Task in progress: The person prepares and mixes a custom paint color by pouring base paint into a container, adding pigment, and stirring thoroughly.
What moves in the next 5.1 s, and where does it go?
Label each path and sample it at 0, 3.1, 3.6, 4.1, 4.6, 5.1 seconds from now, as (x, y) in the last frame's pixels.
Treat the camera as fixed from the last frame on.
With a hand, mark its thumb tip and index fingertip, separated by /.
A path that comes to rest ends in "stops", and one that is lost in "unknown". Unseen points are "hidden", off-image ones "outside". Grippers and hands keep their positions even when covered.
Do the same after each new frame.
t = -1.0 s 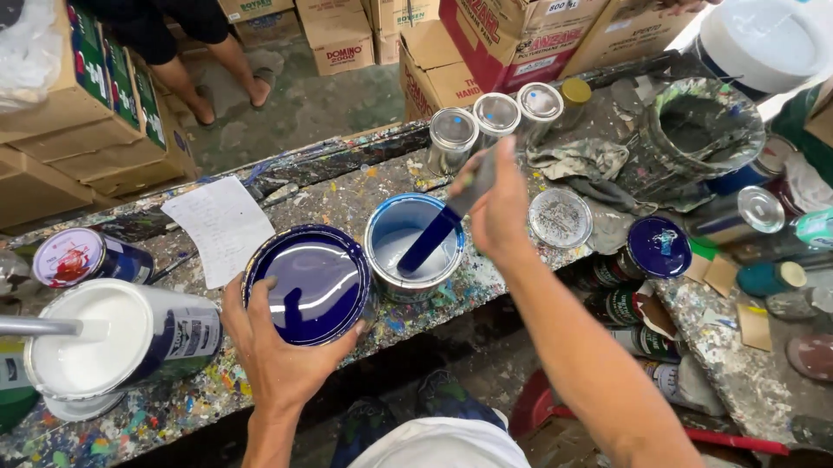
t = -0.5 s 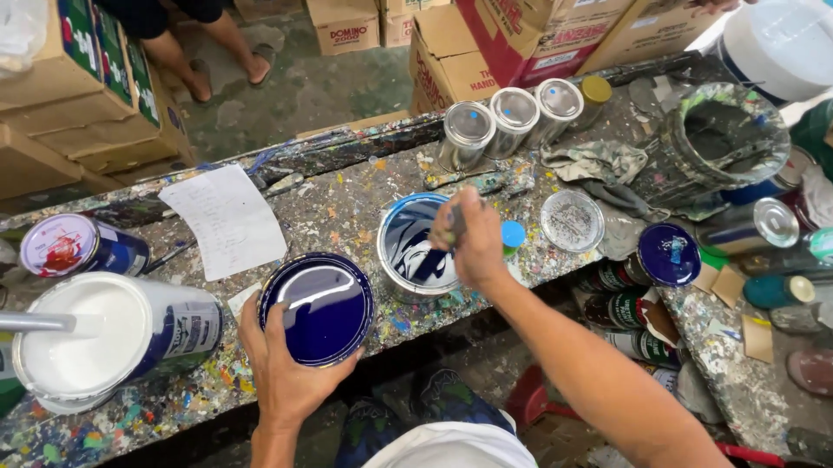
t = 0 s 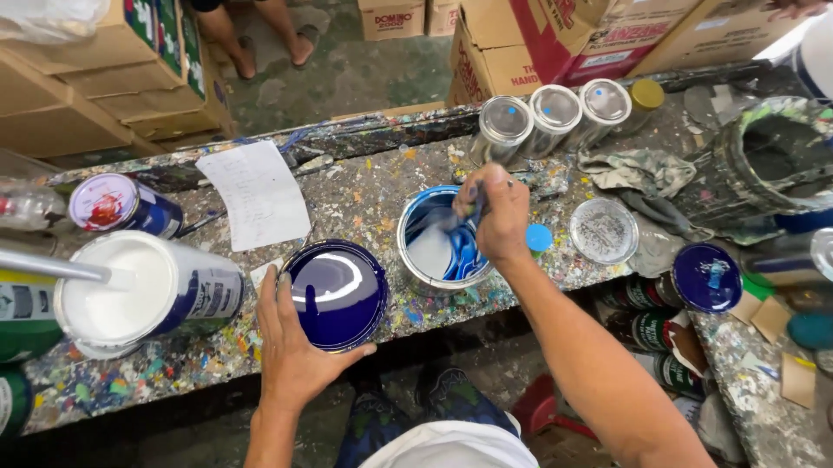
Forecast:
metal mixing spatula: (462, 214) hidden hidden (474, 202) stops
small cardboard scraper piece: hidden hidden outside outside outside (362, 388)
left hand: (371, 348)/(287, 276) outside outside outside outside (253, 267)/(291, 243)

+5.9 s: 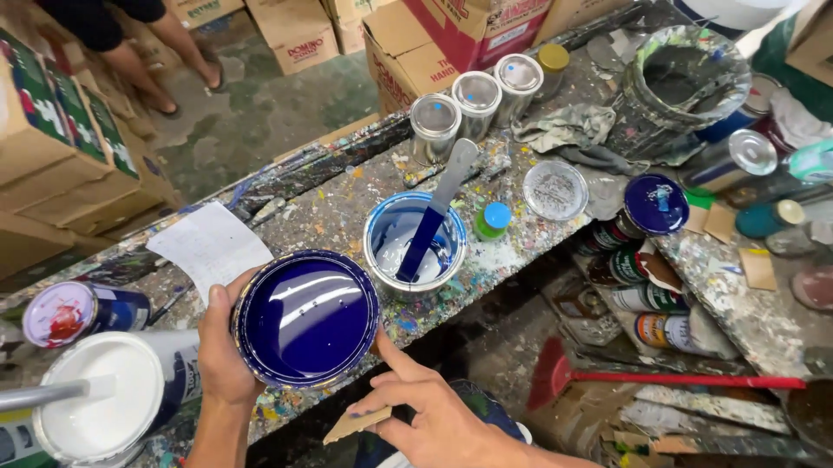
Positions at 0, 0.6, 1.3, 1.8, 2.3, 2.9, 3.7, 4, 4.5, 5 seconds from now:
open can of dark blue paint: (307, 320) (339, 297) (326, 256) (323, 265) (333, 257) (328, 257) (337, 256) (332, 253) (329, 258) (335, 251)
small cardboard scraper piece: (358, 421) (383, 394) (416, 386) (444, 380) (425, 232) (407, 296) (414, 163) (391, 299) (441, 249) (441, 303)
left hand: (216, 289)/(271, 269) (256, 225)/(290, 231) (205, 193)/(262, 180) (227, 215)/(254, 193) (245, 202)/(280, 182) (249, 206)/(287, 184) (258, 200)/(286, 177) (257, 204)/(284, 182) (250, 209)/(280, 190) (257, 198)/(290, 179)
right hand: (366, 420)/(345, 405) (393, 389)/(377, 375) (392, 399)/(405, 281) (450, 360)/(434, 322) (426, 228)/(433, 237) (435, 306)/(404, 277) (409, 150)/(412, 173) (416, 310)/(387, 298) (443, 240)/(477, 266) (483, 305)/(448, 286)

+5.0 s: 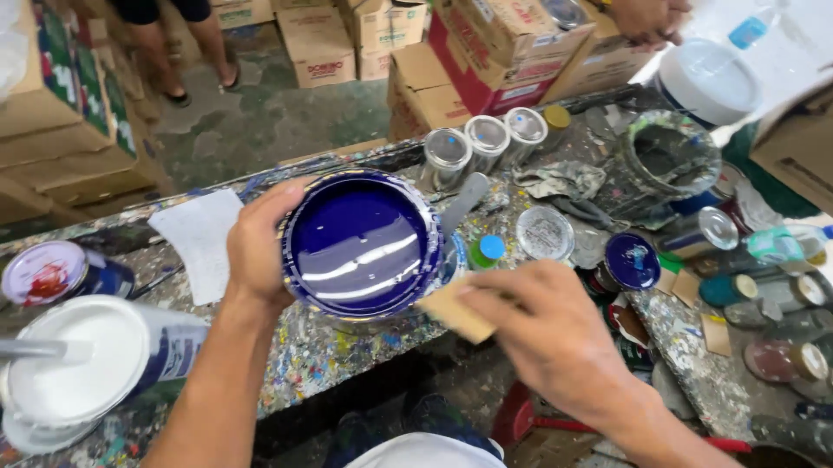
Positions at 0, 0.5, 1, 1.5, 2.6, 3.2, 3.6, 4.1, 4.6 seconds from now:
open can of dark blue paint: (361, 250) (353, 238) (308, 211) (326, 231) (330, 222) stops
small cardboard scraper piece: (457, 309) (403, 348) (323, 291) (321, 304) (389, 184) (372, 234) (367, 226) (289, 224) (288, 204)
left hand: (297, 190)/(328, 178) (284, 182)/(320, 167) (246, 161)/(281, 159) (282, 186)/(308, 186) (354, 268)/(280, 212) stops
right hand: (494, 316)/(465, 294) (412, 346)/(397, 327) (328, 284)/(327, 298) (325, 300)/(318, 297) (392, 204)/(401, 207) (389, 226)/(375, 223) (386, 213)/(369, 214) (292, 196)/(273, 220) (286, 180)/(278, 197)

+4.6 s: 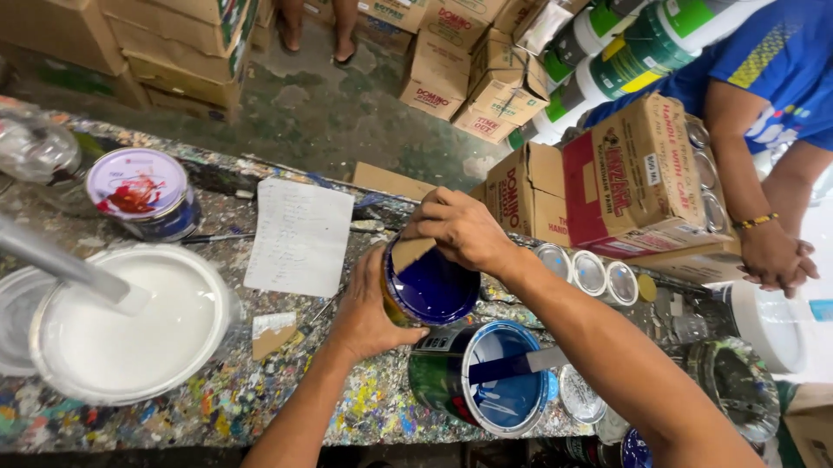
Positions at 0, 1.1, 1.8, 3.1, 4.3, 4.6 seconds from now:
small cardboard scraper piece: (411, 252) (493, 329) (399, 275) (441, 227) (489, 275) (501, 269)
right hand: (423, 229)/(407, 241) (514, 328)/(487, 310) (404, 295)/(404, 291) (450, 222)/(449, 219) (488, 294)/(490, 306) (496, 293)/(495, 289)

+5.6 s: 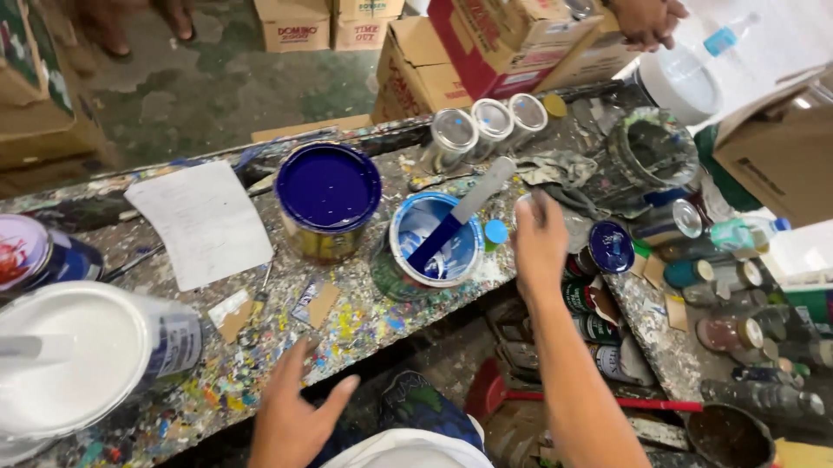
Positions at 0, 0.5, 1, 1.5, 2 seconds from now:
green can of light blue mixed paint: (428, 246) (426, 244) (434, 261) (441, 266) (446, 272)
metal mixing spatula: (461, 214) (454, 224) (483, 256) (510, 247) (499, 294)
left hand: (356, 373)/(311, 332) (471, 283)/(403, 227) (469, 305)/(435, 243) (470, 314)/(447, 248) (470, 319)/(446, 246)
right hand: (510, 205)/(524, 203) (453, 206)/(465, 213) (488, 261)/(471, 258) (504, 256)/(490, 250) (500, 287)/(486, 284)

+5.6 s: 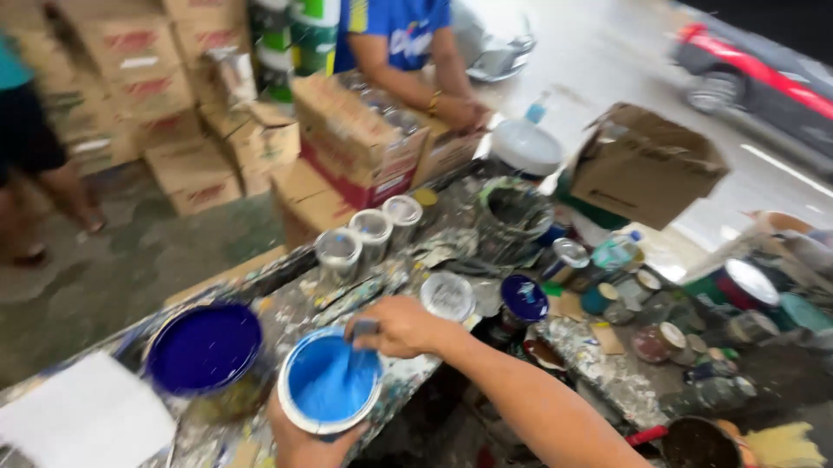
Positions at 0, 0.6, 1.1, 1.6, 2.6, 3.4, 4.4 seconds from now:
green can of light blue mixed paint: (329, 382) (334, 380) (342, 381) (368, 379) (360, 386) (373, 391) (331, 389)
metal mixing spatula: (358, 347) (363, 386) (357, 346) (387, 369) (377, 351) (398, 365) (359, 343)
left hand: (367, 431)/(282, 378) (371, 418)/(297, 371) (378, 425)/(289, 384) (398, 418)/(321, 373) (385, 414)/(304, 373) (386, 445)/(327, 367) outside
right hand: (353, 355)/(344, 347) (354, 387)/(346, 381) (358, 354)/(351, 349) (380, 371)/(372, 374) (369, 362)/(360, 360) (392, 375)/(384, 375) (361, 326)/(386, 341)

